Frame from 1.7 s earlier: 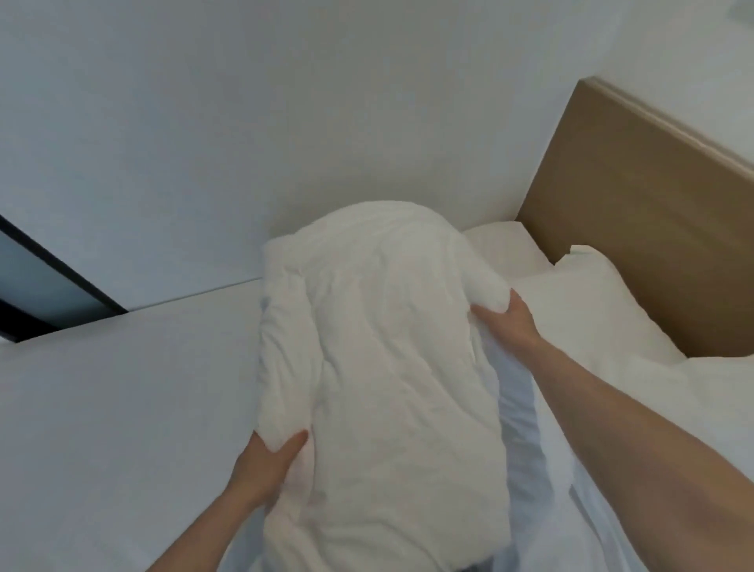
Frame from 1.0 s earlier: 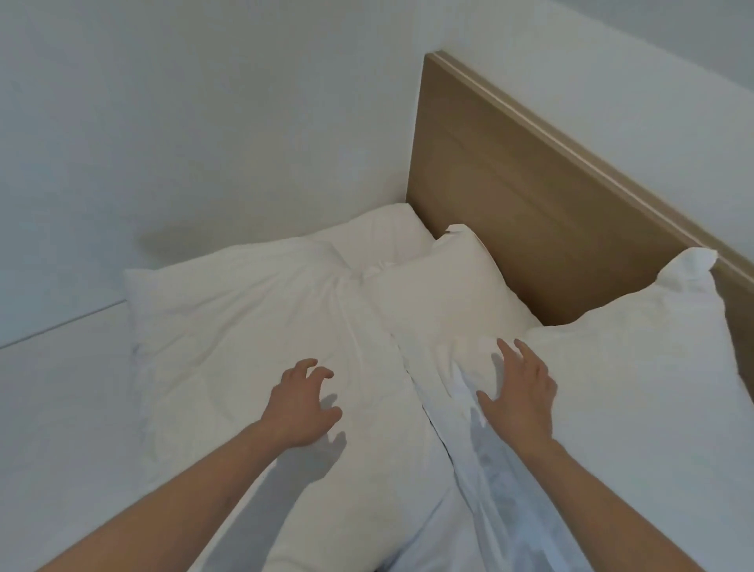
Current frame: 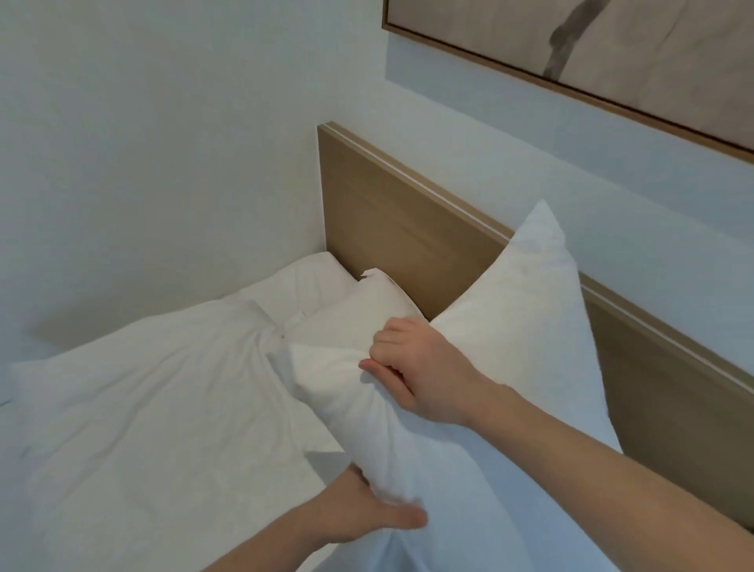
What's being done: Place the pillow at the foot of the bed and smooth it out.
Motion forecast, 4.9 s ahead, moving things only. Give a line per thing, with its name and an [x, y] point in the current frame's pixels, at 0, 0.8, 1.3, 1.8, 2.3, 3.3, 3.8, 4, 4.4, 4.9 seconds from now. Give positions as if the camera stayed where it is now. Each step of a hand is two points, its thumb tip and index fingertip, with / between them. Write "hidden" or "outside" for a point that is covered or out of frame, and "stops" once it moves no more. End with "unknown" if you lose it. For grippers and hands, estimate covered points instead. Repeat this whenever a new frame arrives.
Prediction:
plain white pillow: [507, 413] [160, 402] outside outside [127, 499] [201, 450] [206, 443] stops
white pillow with flap seam: [359, 313] [359, 313] [359, 313] [359, 313] [359, 313] [359, 313] [429, 389] [430, 382] [440, 308] [340, 290]
left hand: [433, 515]/[402, 442] [74, 384]/[91, 366] outside outside [47, 533]/[42, 508] [207, 488]/[201, 433] [223, 483]/[219, 431] [224, 483]/[218, 431] [247, 458]/[227, 427] [149, 284]/[190, 283]
right hand: [364, 355]/[392, 374] [312, 317]/[341, 300] [141, 454]/[159, 473] [101, 410]/[118, 453] [236, 483]/[232, 496] [423, 450]/[461, 436] [455, 438]/[476, 484] [458, 417]/[483, 435] [393, 274]/[418, 264] [260, 311]/[335, 265]

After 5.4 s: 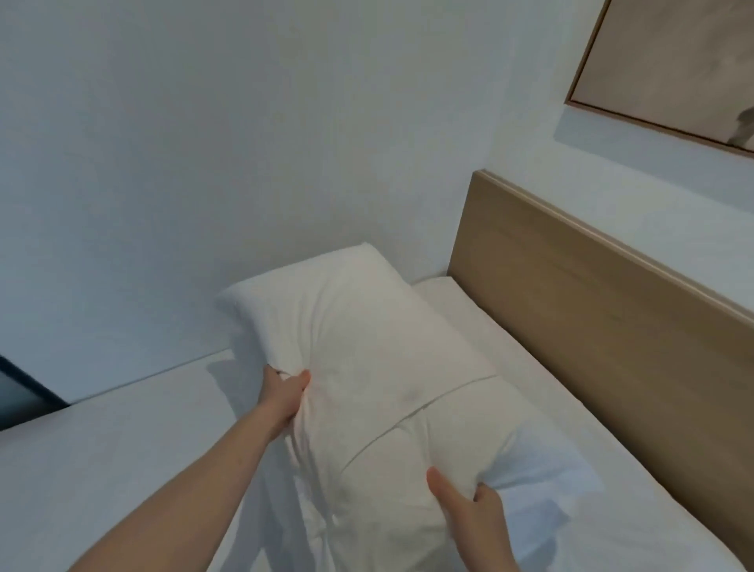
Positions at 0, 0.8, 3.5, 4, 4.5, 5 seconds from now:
folded white duvet: [289, 507] [289, 507] [269, 417] [310, 373] [450, 406] [461, 426]
plain white pillow: [404, 396] [404, 396] [386, 248] [422, 211] [413, 312] [416, 306]
white pillow with flap seam: [395, 395] [396, 398] [373, 394] [410, 364] [509, 348] [509, 347]
left hand: [312, 375]/[292, 365] [303, 395]/[243, 418] [327, 407]/[289, 443] [361, 370]/[338, 386] [464, 329]/[420, 358] [474, 332]/[439, 352]
right hand: [413, 480]/[433, 495] [433, 329]/[459, 312] unknown

